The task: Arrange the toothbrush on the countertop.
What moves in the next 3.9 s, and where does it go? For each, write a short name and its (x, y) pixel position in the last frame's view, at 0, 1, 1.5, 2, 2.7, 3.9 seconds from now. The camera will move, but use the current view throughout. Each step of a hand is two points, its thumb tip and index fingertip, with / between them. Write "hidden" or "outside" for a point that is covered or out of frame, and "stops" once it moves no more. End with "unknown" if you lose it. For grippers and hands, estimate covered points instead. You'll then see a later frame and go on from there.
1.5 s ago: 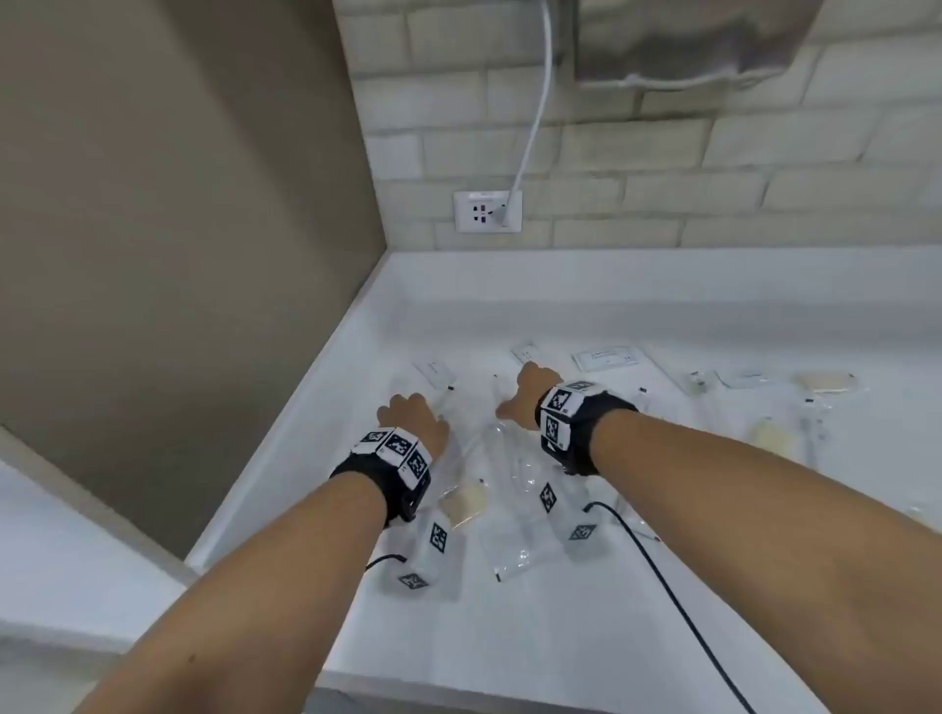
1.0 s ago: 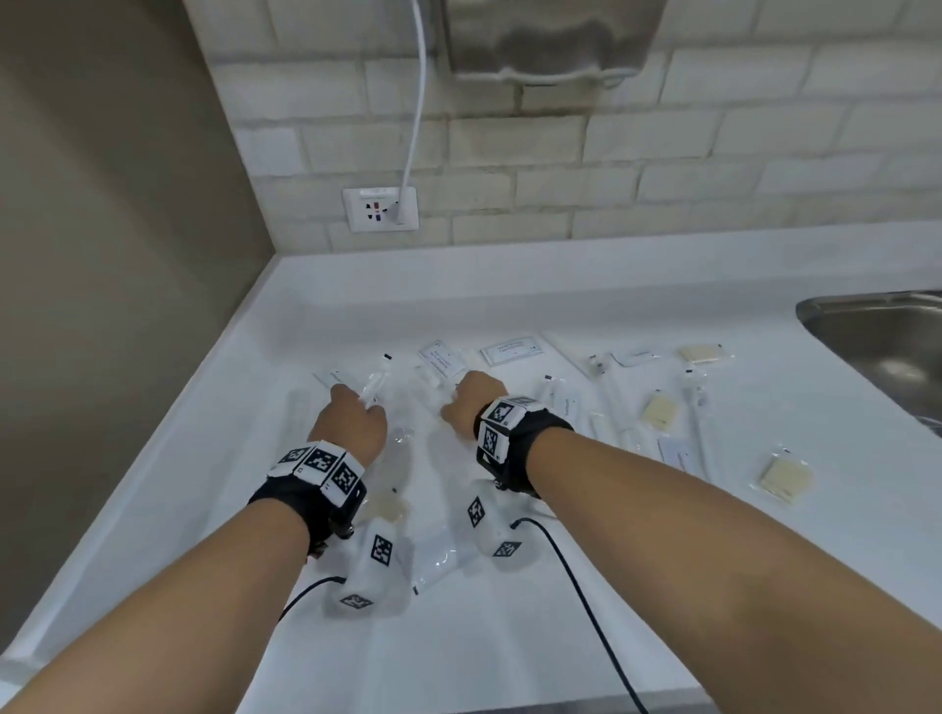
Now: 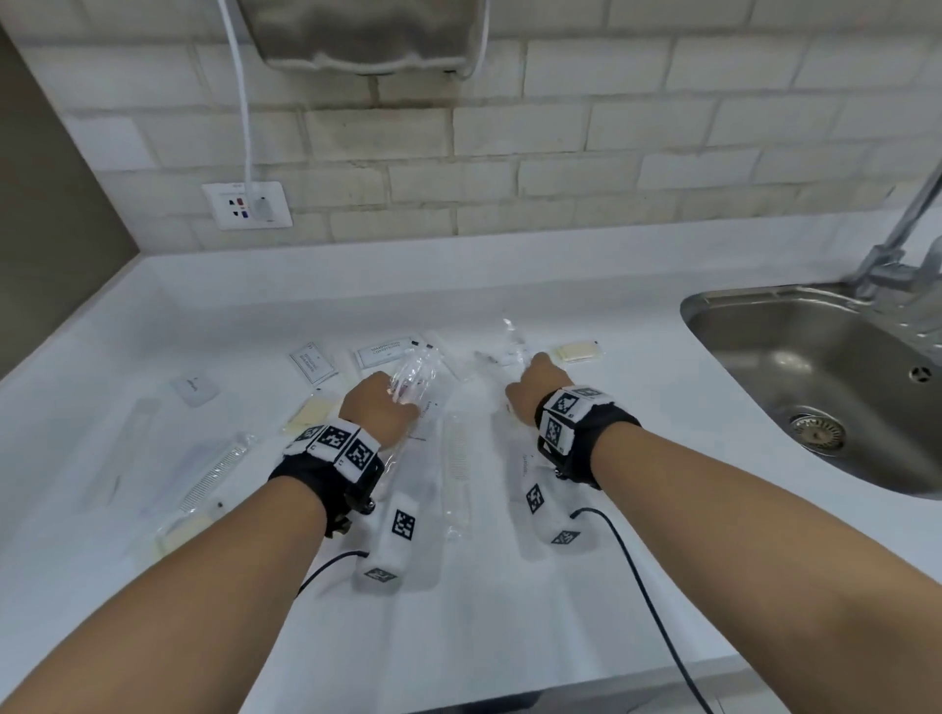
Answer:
bunch of wrapped toothbrushes: (414, 383) (390, 405) (270, 375) (156, 358) (128, 331) (248, 333)
left hand: (416, 405)/(399, 398) (420, 390)/(409, 385) (280, 326)/(292, 352) (161, 316)/(156, 327) (129, 290)/(117, 296) (223, 325)/(207, 334)
right hand: (519, 387)/(531, 382) (495, 381)/(506, 377) (261, 367)/(300, 350) (235, 347)/(266, 329) (158, 477)/(150, 441) (274, 343)/(296, 334)

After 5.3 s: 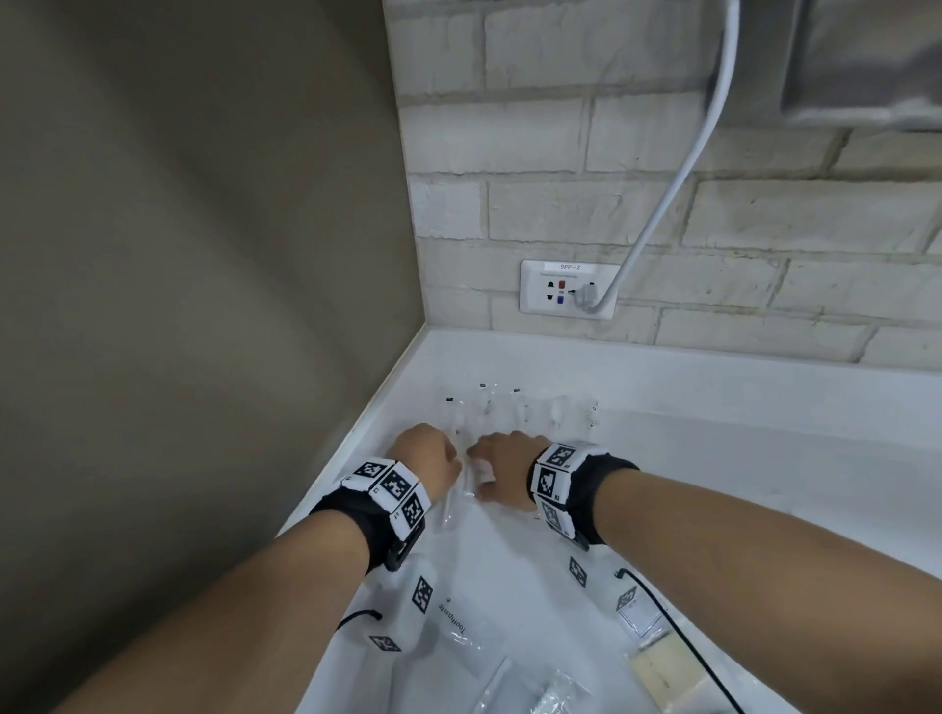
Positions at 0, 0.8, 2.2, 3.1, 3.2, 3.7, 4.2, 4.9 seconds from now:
bunch of wrapped toothbrushes: (493, 431) (508, 431) (516, 437) (513, 431) stops
left hand: (453, 452)/(451, 450) (448, 447)/(450, 430) (536, 493)/(535, 453) (520, 483)/(521, 446) (520, 480)/(521, 443) (544, 476)/(555, 464) (539, 481)/(554, 462) (566, 491)/(562, 461)
right hand: (474, 489)/(469, 456) (468, 496)/(468, 454) (553, 497)/(542, 458) (538, 489)/(529, 449) (538, 487)/(528, 447) (572, 483)/(607, 460) (608, 459)/(623, 452) (596, 498)/(586, 462)

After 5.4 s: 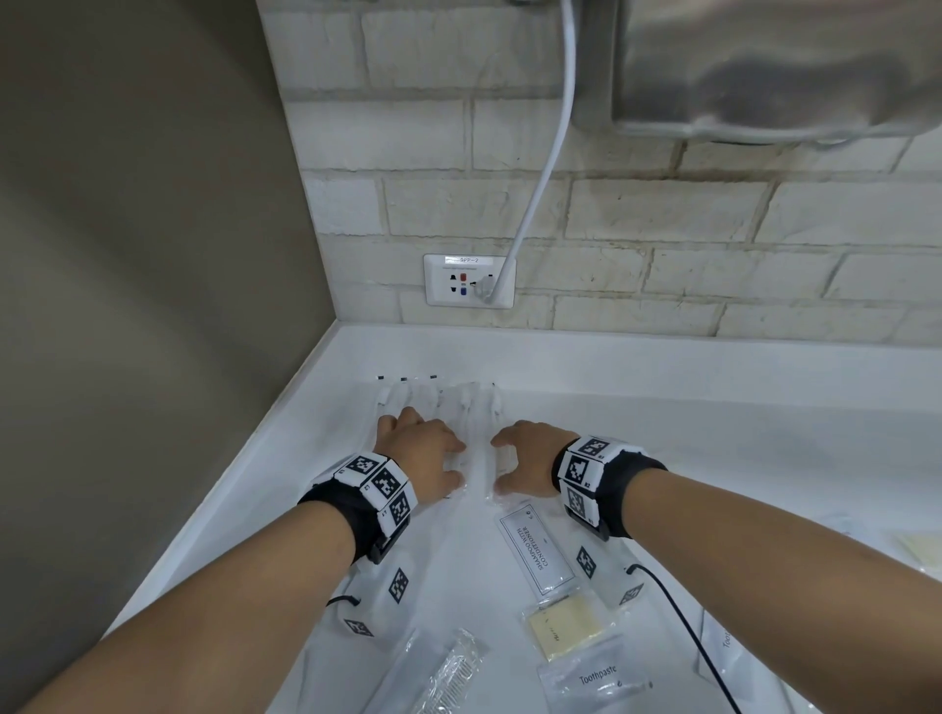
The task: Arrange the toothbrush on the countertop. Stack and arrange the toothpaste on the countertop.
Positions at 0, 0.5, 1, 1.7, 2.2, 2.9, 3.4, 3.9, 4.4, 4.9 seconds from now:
bunch of wrapped toothbrushes: (430, 415) (430, 418) (429, 418) (429, 419) (421, 416) (415, 417) (410, 424) (421, 448) stops
white toothpaste sachet: hidden hidden hidden hidden (374, 605) (374, 605) (374, 605) (385, 647) (365, 633) (327, 643)
comb in clear wrapper: (453, 673) (453, 673) (453, 673) (453, 673) (453, 673) (453, 673) (453, 673) (453, 673) (415, 673) (444, 592)
left hand: (465, 471)/(467, 440) (469, 467)/(471, 439) (428, 443)/(437, 426) (426, 456)/(435, 443) (361, 449)/(367, 435) (353, 450)/(353, 463) (357, 455)/(362, 439) (398, 707)/(388, 627) (365, 660)/(350, 666) (329, 681)/(321, 690)
right hand: (493, 483)/(491, 435) (496, 480)/(491, 433) (459, 467)/(457, 426) (457, 476)/(453, 431) (401, 480)/(384, 455) (397, 495)/(376, 468) (395, 500)/(383, 458) outside/(470, 676) outside (520, 609)/(510, 605)

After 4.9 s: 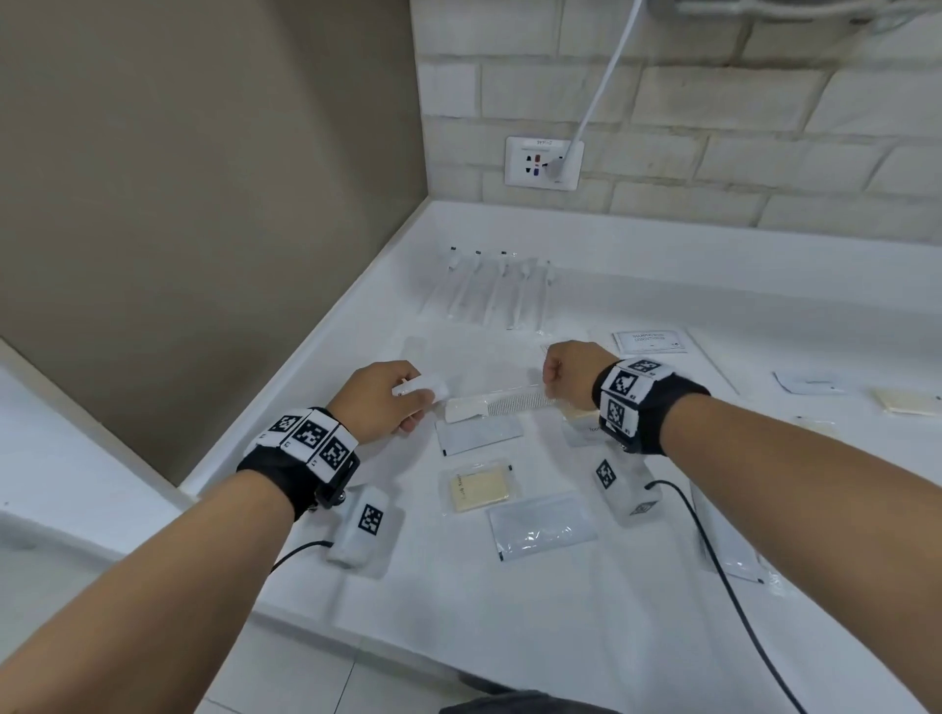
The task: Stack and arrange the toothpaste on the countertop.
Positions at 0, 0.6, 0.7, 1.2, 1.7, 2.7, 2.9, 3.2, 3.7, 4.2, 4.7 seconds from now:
white toothpaste sachet: (422, 387) (443, 386) (441, 388) (456, 393) (502, 385) (537, 389) (563, 391) (563, 380) (563, 382) (571, 407) (592, 439)
white toothpaste sachet: (598, 432) (598, 432) (598, 432) (598, 432) (598, 432) (634, 351) (633, 375) (638, 401) (657, 432) (629, 439) (601, 479)
comb in clear wrapper: (496, 402) (504, 399) (505, 399) (514, 396) stops
flat white packet with printed label: (480, 433) (480, 432) (478, 417) (534, 442) (543, 460) stops
left hand: (428, 392)/(422, 399) (458, 398)/(450, 386) (451, 403)/(448, 389) (452, 407)/(466, 394) (506, 404)/(512, 386) (554, 420)/(541, 380) (564, 403)/(563, 391) (580, 388)/(566, 377) (574, 375)/(585, 352) (560, 399)/(590, 379) (623, 445)/(614, 425)
right hand: (553, 384)/(547, 380) (499, 437)/(489, 415) (503, 413)/(495, 412) (540, 431)/(551, 423) (592, 412)/(609, 408) (646, 370)/(656, 364) (650, 387)/(664, 374) (654, 422)/(652, 402) (658, 455)/(643, 425) (655, 443)/(648, 396) (623, 460)/(646, 437)

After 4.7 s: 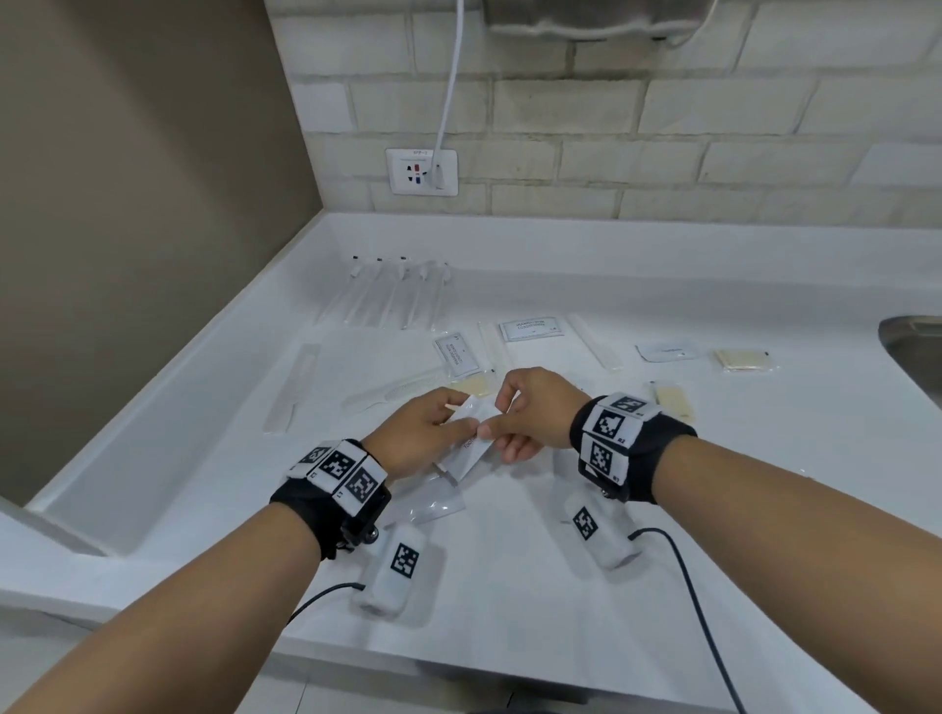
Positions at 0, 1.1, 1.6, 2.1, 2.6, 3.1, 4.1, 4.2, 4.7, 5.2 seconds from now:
white toothpaste sachet: (465, 420) (581, 380) (567, 340) (566, 336) (589, 369) (562, 387) (558, 404) (557, 406) (536, 408) (541, 448)
white toothpaste sachet: (665, 352) (656, 354) (648, 352) (616, 373) (607, 405) hidden hidden hidden hidden hidden
white toothpaste sachet: hidden (674, 475) (674, 475) (674, 475) (674, 475) (673, 477) (596, 435) (587, 439) (589, 451) (595, 449)
left hand: (480, 420)/(477, 404) (586, 394)/(564, 395) (570, 352)/(560, 353) (581, 354)/(568, 356) (623, 386)/(611, 389) (587, 401)/(580, 403) (599, 437)/(588, 424) (596, 442)/(581, 430) (587, 421)/(560, 425) (529, 454)/(555, 446)
right hand: (477, 432)/(499, 410) (687, 369)/(667, 342) (682, 357)/(680, 351) (635, 372)/(631, 358) (627, 399)/(646, 377) (697, 481)/(670, 440) (607, 454)/(622, 430) (597, 453)/(617, 434) (601, 463)/(622, 447) (613, 457)/(625, 445)

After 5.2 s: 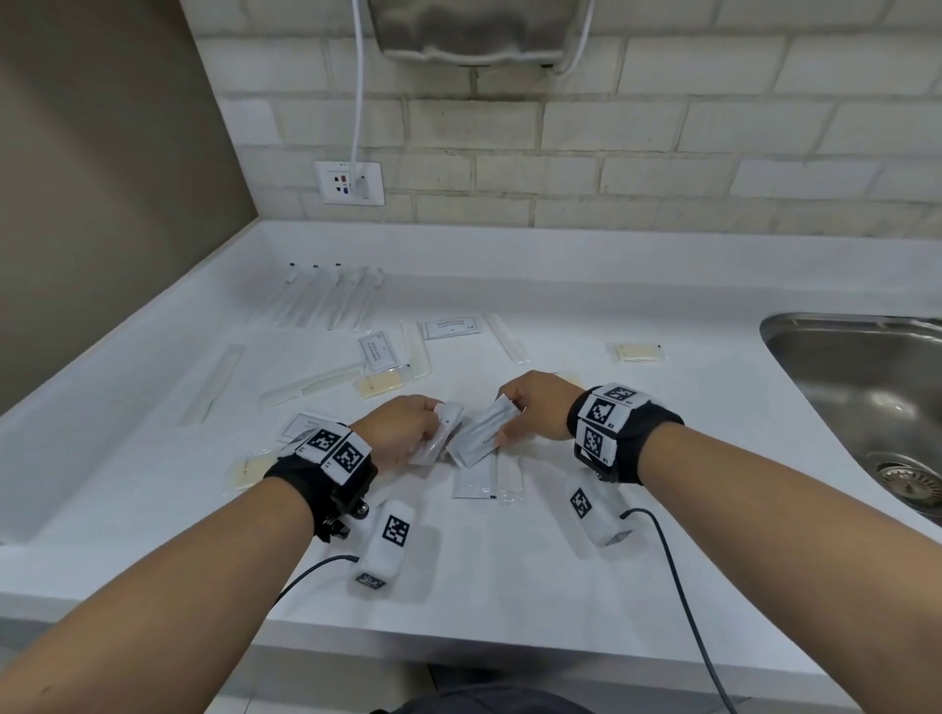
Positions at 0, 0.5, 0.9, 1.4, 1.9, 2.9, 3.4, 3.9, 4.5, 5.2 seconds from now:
white toothpaste sachet: (437, 431) (459, 397) (478, 397) (483, 373) (475, 387) (473, 318) (495, 273) stops
left hand: (425, 437)/(452, 430) (459, 402)/(448, 370) (462, 392)/(469, 378) (480, 386)/(485, 370) (463, 404)/(454, 386) (457, 316)/(459, 305) (478, 265)/(468, 263) (478, 276)/(471, 277) (488, 285)/(472, 280) (486, 283)/(472, 277)
right hand: (501, 437)/(513, 427) (503, 441)/(507, 431) (498, 412)/(510, 405) (488, 385)/(504, 356) (496, 385)/(489, 378) (488, 321)/(489, 308) (498, 272)/(509, 273) (499, 277)/(512, 280) (507, 290)/(515, 284) (506, 288)/(517, 279)

